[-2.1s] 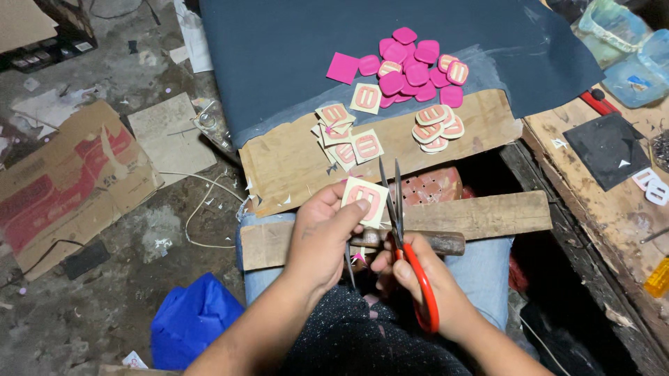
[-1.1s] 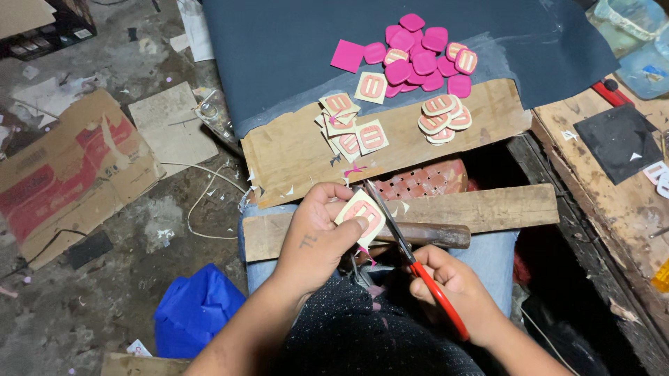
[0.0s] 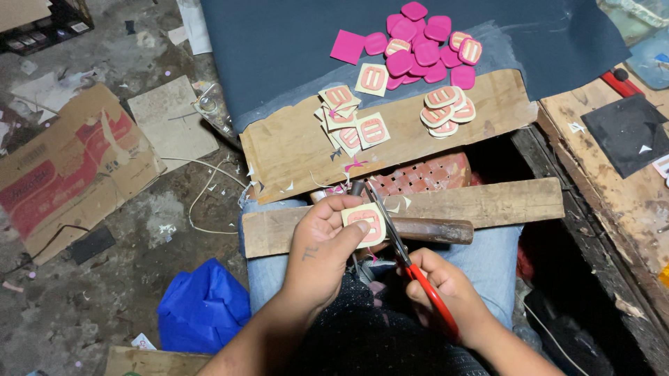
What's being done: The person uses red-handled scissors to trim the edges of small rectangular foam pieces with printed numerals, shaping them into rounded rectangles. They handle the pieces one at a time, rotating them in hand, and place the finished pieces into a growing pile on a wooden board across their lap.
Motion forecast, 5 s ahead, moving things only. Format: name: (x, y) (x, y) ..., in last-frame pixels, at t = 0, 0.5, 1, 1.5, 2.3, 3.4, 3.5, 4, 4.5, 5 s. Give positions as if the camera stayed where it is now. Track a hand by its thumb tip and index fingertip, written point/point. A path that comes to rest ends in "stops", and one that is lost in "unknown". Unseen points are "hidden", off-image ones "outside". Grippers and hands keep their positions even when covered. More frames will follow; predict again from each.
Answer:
red-handled scissors: (409, 265) (412, 264) (415, 269) (409, 267) (407, 266) (414, 277) (411, 274) (409, 268) (408, 268) (418, 277)
cream foam piece with pink print: (364, 225) (365, 228) (358, 223) (365, 229) (366, 236) (350, 227) (352, 226) (363, 233) (364, 236) (357, 238)
left hand: (363, 225)/(361, 205) (362, 231)/(355, 199) (355, 227)/(351, 201) (363, 231)/(363, 211) (366, 235)/(355, 204) (353, 222)/(342, 204) (351, 223)/(338, 206) (365, 232)/(349, 210) (365, 235)/(350, 208) (361, 243)/(349, 203)
right hand: (407, 288)/(403, 273) (408, 286)/(402, 271) (412, 293)/(415, 282) (403, 289)/(401, 272) (402, 290)/(400, 272) (415, 296)/(415, 289) (408, 297)/(411, 287) (404, 292)/(405, 278) (405, 291)/(402, 276) (430, 292)/(418, 287)

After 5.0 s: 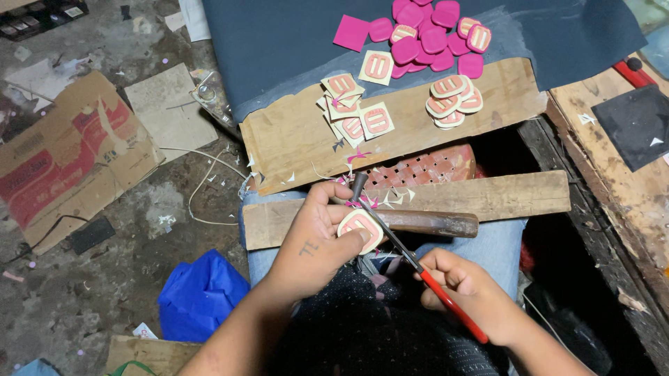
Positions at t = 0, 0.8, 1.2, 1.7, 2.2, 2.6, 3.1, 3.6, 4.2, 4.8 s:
red-handled scissors: (420, 269) (430, 255) (489, 136) (460, 178) (413, 242) (403, 251) (409, 262) (417, 271) (404, 260) (417, 271)
cream foam piece with pink print: (360, 231) (373, 246) (447, 166) (449, 119) stops
cream foam piece with pink print: (376, 120) (376, 120) (376, 120) (363, 139) (350, 158) (367, 222) (362, 231) (359, 235) (368, 232) (357, 234)
left hand: (363, 236)/(352, 195) (376, 257)/(366, 211) (389, 187)/(382, 175) (374, 133)/(384, 100) (357, 160)/(363, 157) (371, 220)/(380, 213) (368, 231)/(379, 223) (365, 239)/(370, 227) (377, 236)/(384, 223) (362, 244)/(378, 238)
right hand: (432, 284)/(420, 280) (423, 283)/(426, 263) (457, 171)/(473, 157) (467, 188)/(442, 192) (413, 260)/(403, 254) (400, 275)/(395, 258) (412, 285)/(402, 272) (438, 273)/(419, 284) (401, 286)/(396, 263) (423, 289)/(417, 281)

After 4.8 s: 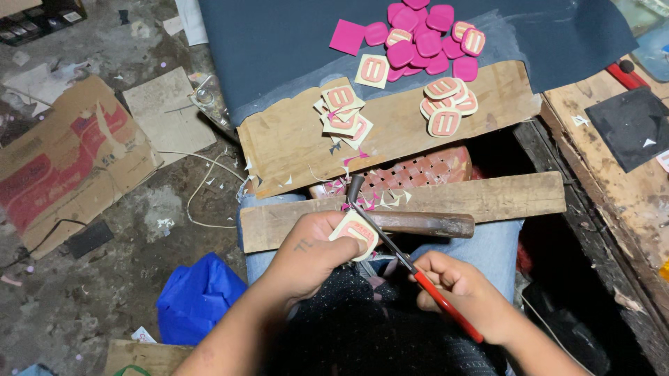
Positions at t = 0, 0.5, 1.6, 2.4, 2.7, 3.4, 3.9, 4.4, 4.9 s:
red-handled scissors: (415, 273) (411, 266) (415, 269) (408, 264) (408, 265) (423, 269) (436, 250) (432, 254) (412, 248)
cream foam piece with pink print: (354, 236) (353, 219) (360, 232) (363, 232) (365, 239) (360, 237) (403, 133) (407, 122) (407, 122)
cream foam piece with pink print: (340, 97) (340, 97) (340, 97) (340, 97) (340, 97) (340, 97) (340, 97) (334, 112) (328, 126)
left hand: (360, 247)/(375, 240) (358, 221)/(369, 210) (360, 237)/(374, 228) (365, 234)/(377, 220) (369, 242)/(381, 229) (357, 239)/(370, 228) (393, 140)/(387, 115) (345, 114)/(341, 79) (329, 125)/(322, 119)
right hand: (421, 291)/(415, 283) (409, 293)/(410, 278) (419, 288)/(414, 281) (408, 291)/(406, 276) (405, 290)/(402, 274) (432, 290)/(430, 287) (434, 270)/(423, 263) (426, 273)/(419, 264) (408, 268)/(404, 261)

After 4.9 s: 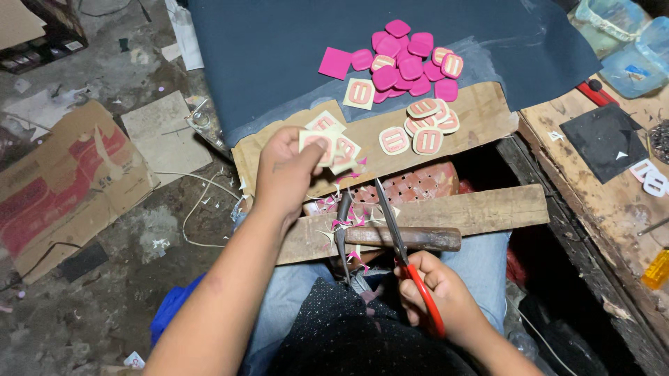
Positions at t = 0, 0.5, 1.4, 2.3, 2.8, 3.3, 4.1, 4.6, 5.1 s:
red-handled scissors: (405, 262) (404, 257) (410, 259) (422, 254) (430, 297) (410, 278) (397, 285) (410, 280) (411, 267)
cream foam piece with pink print: (317, 147) (289, 146) (337, 160) (362, 259) (335, 234) (333, 261) (325, 284) (318, 274) (368, 299)
cream foam piece with pink print: hidden (325, 143) (352, 140) stops
left hand: (321, 144)/(314, 139) (287, 140)/(284, 138) (336, 155)/(333, 151) (367, 254)/(366, 244) (334, 223)/(334, 217) (331, 248)/(352, 235) (316, 264)/(331, 263) (323, 270)/(333, 262) (371, 310)/(366, 299)
right hand: (401, 282)/(398, 275) (405, 274)/(390, 267) (405, 275)/(394, 264) (388, 284)/(404, 257) (395, 313)/(411, 281) (440, 295)/(394, 304) (443, 305)/(378, 300) (462, 304)/(384, 287) (391, 306)/(391, 271)

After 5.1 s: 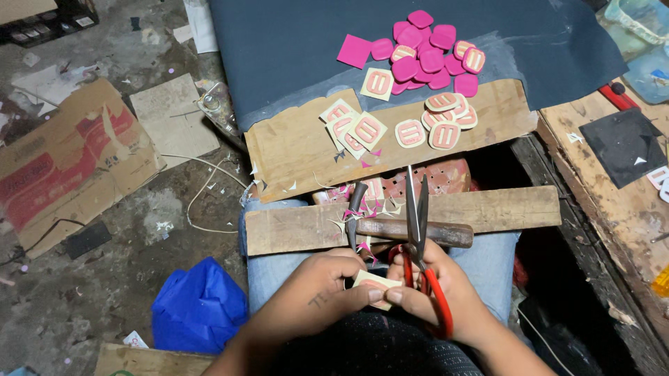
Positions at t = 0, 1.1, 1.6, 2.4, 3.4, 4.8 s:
red-handled scissors: (418, 261) (399, 265) (402, 266) (412, 282) (409, 274) (414, 286)
cream foam piece with pink print: (375, 289) (365, 235) (367, 234) (356, 247) (362, 240) (356, 250)
left hand: (378, 301)/(372, 290) (365, 232)/(380, 230) (367, 231)/(382, 230) (357, 247)/(371, 252) (370, 238)/(379, 233) (365, 254)/(375, 252)
right hand: (396, 298)/(397, 264) (393, 294)/(388, 269) (404, 291)/(387, 267) (418, 303)/(414, 295) (403, 298)/(402, 281) (420, 307)/(417, 297)

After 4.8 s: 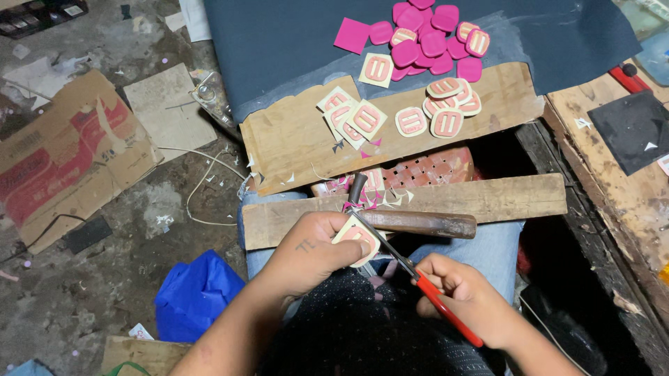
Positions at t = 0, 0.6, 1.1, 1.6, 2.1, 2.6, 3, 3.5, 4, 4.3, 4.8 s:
red-handled scissors: (416, 277) (408, 272) (411, 271) (410, 269) (413, 278) (432, 244) (429, 236) (434, 242) stops
cream foam piece with pink print: (356, 242) (360, 241) (362, 245) (364, 240) (357, 246) (372, 258) (374, 271) (369, 261) (388, 270) (376, 263) (382, 257)
left hand: (366, 247)/(376, 245) (367, 240)/(373, 230) (369, 243)/(376, 238) (370, 242)/(381, 237) (363, 248)/(374, 246) (381, 267)/(386, 252) (381, 273)/(386, 265) (378, 263)/(372, 245) (381, 277)/(387, 271) (382, 272)/(376, 255) (385, 269)/(391, 253)
right hand: (422, 298)/(419, 288) (409, 293)/(404, 279) (410, 299)/(410, 283) (408, 298)/(406, 277) (420, 297)/(417, 290) (403, 272)/(412, 242) (402, 264)/(412, 236) (406, 268)/(418, 238) (400, 266)/(417, 240) (401, 267)/(414, 242) (399, 268)/(410, 239)

